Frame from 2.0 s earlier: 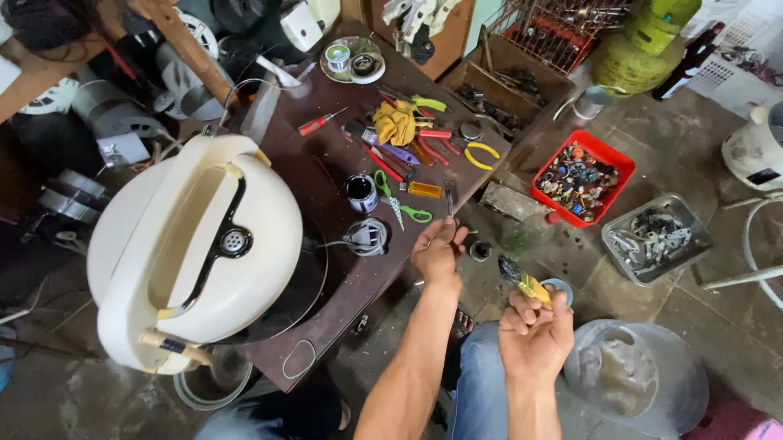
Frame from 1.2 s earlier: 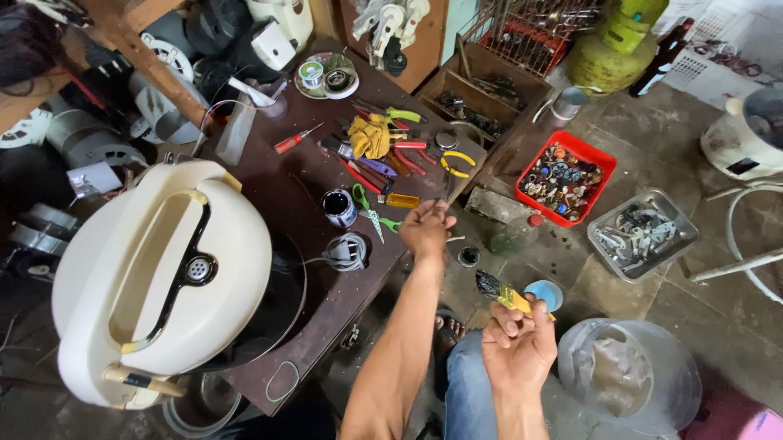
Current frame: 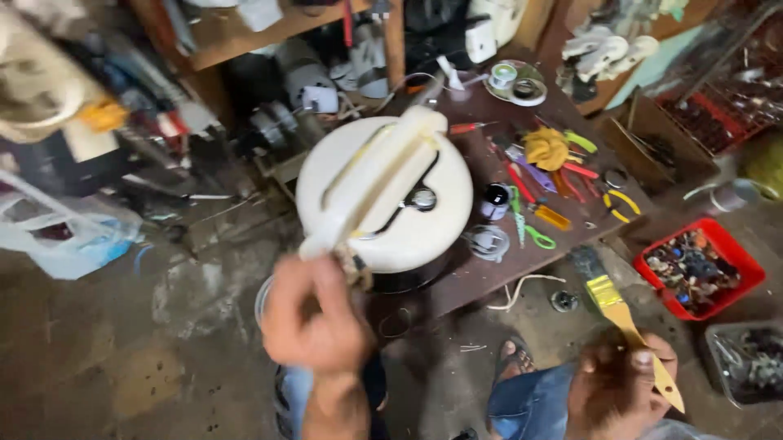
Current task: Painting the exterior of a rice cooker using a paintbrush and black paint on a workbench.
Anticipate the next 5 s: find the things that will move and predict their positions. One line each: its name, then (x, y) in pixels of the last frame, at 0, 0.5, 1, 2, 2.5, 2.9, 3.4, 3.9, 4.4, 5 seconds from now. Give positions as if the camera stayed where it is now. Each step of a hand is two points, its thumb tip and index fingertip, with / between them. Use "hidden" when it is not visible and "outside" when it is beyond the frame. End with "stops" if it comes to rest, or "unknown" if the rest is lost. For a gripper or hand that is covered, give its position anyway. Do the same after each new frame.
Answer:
yellow-handled paintbrush: (620, 317) (563, 329) (524, 320) (335, 310) (302, 306) (300, 307) (299, 305) (304, 304) stops
rice cooker with white lid: (385, 202) (350, 226) (339, 218) (288, 218) stops
left hand: (328, 264)/(337, 271) (364, 164)/(328, 169) (350, 157)/(315, 155) (121, 235)/(151, 257) (152, 244)/(183, 261) (148, 246)/(181, 262) stops
right hand: (643, 358)/(646, 344) (600, 357)/(593, 344) (557, 346)/(557, 333) (333, 324)/(350, 319) (297, 328)/(308, 313) (295, 323)/(305, 308) (294, 315)/(306, 302) (295, 318)/(311, 303) (297, 316)/(311, 304) (303, 315)/(319, 300)

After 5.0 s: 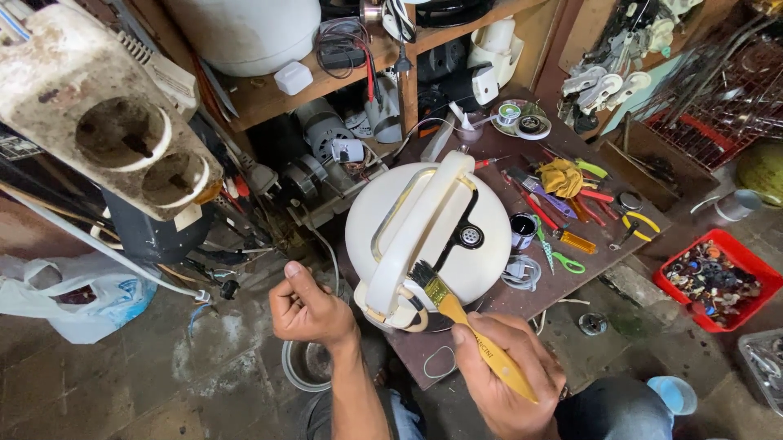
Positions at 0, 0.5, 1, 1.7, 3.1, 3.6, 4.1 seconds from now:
yellow-handled paintbrush: (465, 324) (465, 324) (467, 324) (483, 324) (479, 322) (478, 320) (497, 325)
right hand: (456, 334)/(476, 319) (458, 336)/(476, 318) (458, 334)/(476, 319) (479, 336)/(494, 320) (474, 332)/(491, 320) (471, 331)/(489, 318) (490, 334)/(508, 321)

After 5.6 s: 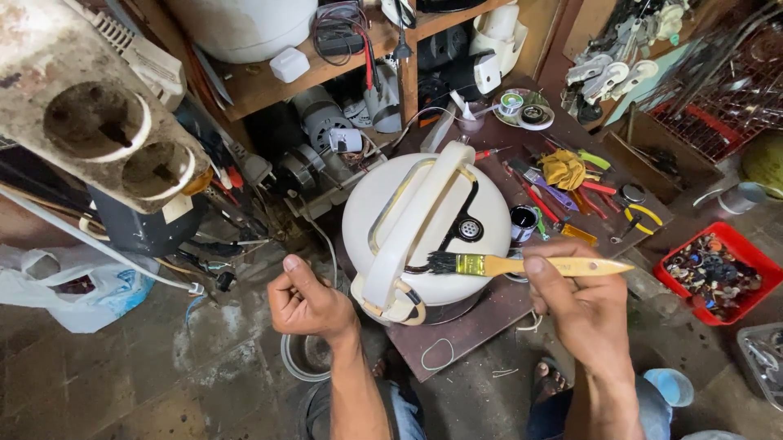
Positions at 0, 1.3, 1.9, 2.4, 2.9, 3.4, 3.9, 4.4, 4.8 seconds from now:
yellow-handled paintbrush: (520, 265) (516, 265) (522, 263) (527, 260) (533, 255) (532, 251) (520, 257) (575, 222) (596, 202)
right hand: (533, 266)/(529, 255) (519, 268)/(519, 259) (526, 266)/(525, 256) (528, 264)/(529, 251) (535, 256)/(534, 248) (532, 253)/(532, 245) (521, 258)/(522, 248) (587, 219)/(595, 218) (608, 207)/(610, 189)

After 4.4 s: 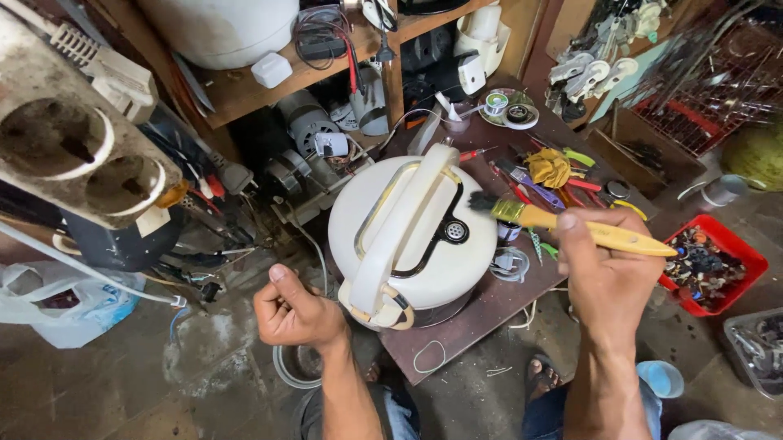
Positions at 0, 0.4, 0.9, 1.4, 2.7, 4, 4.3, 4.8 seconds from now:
yellow-handled paintbrush: (559, 222) (579, 202) (672, 249) (644, 270) (711, 215) (630, 254) (535, 219) (492, 219)
rice cooker with white lid: (412, 237) (412, 237) (412, 237) (412, 237) (422, 233) (424, 232) (423, 223) (416, 220)
left hand: (271, 274)/(296, 292) (271, 275)/(297, 294) (266, 294)/(269, 279) (276, 310)/(268, 306) (432, 163)/(417, 180) (456, 179)/(433, 193) (409, 152)/(413, 135) (346, 394)/(337, 386)
right hand: (570, 220)/(578, 218) (591, 207)/(592, 189) (696, 262)/(700, 255) (666, 288)/(664, 268) (742, 224)/(736, 213) (662, 260)/(661, 237) (552, 223)/(546, 205) (499, 224)/(501, 207)

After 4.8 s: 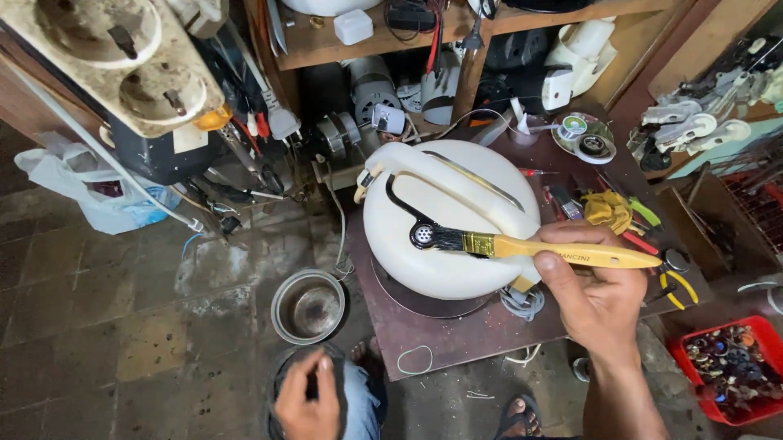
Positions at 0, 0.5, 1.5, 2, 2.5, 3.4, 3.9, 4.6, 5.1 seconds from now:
yellow-handled paintbrush: (536, 249) (515, 249) (512, 253) (504, 252) (514, 255) (522, 253) (522, 251) (519, 238) (518, 235)
left hand: (327, 365)/(321, 354) (341, 374)/(331, 363) stops
right hand: (541, 258)/(550, 240) (517, 260)/(530, 242) (511, 265)/(519, 245) (503, 264)/(511, 244) (512, 267)/(521, 247) (521, 264)/(530, 243) (521, 263)/(529, 242) (521, 247)/(525, 230) (517, 244)/(519, 228)

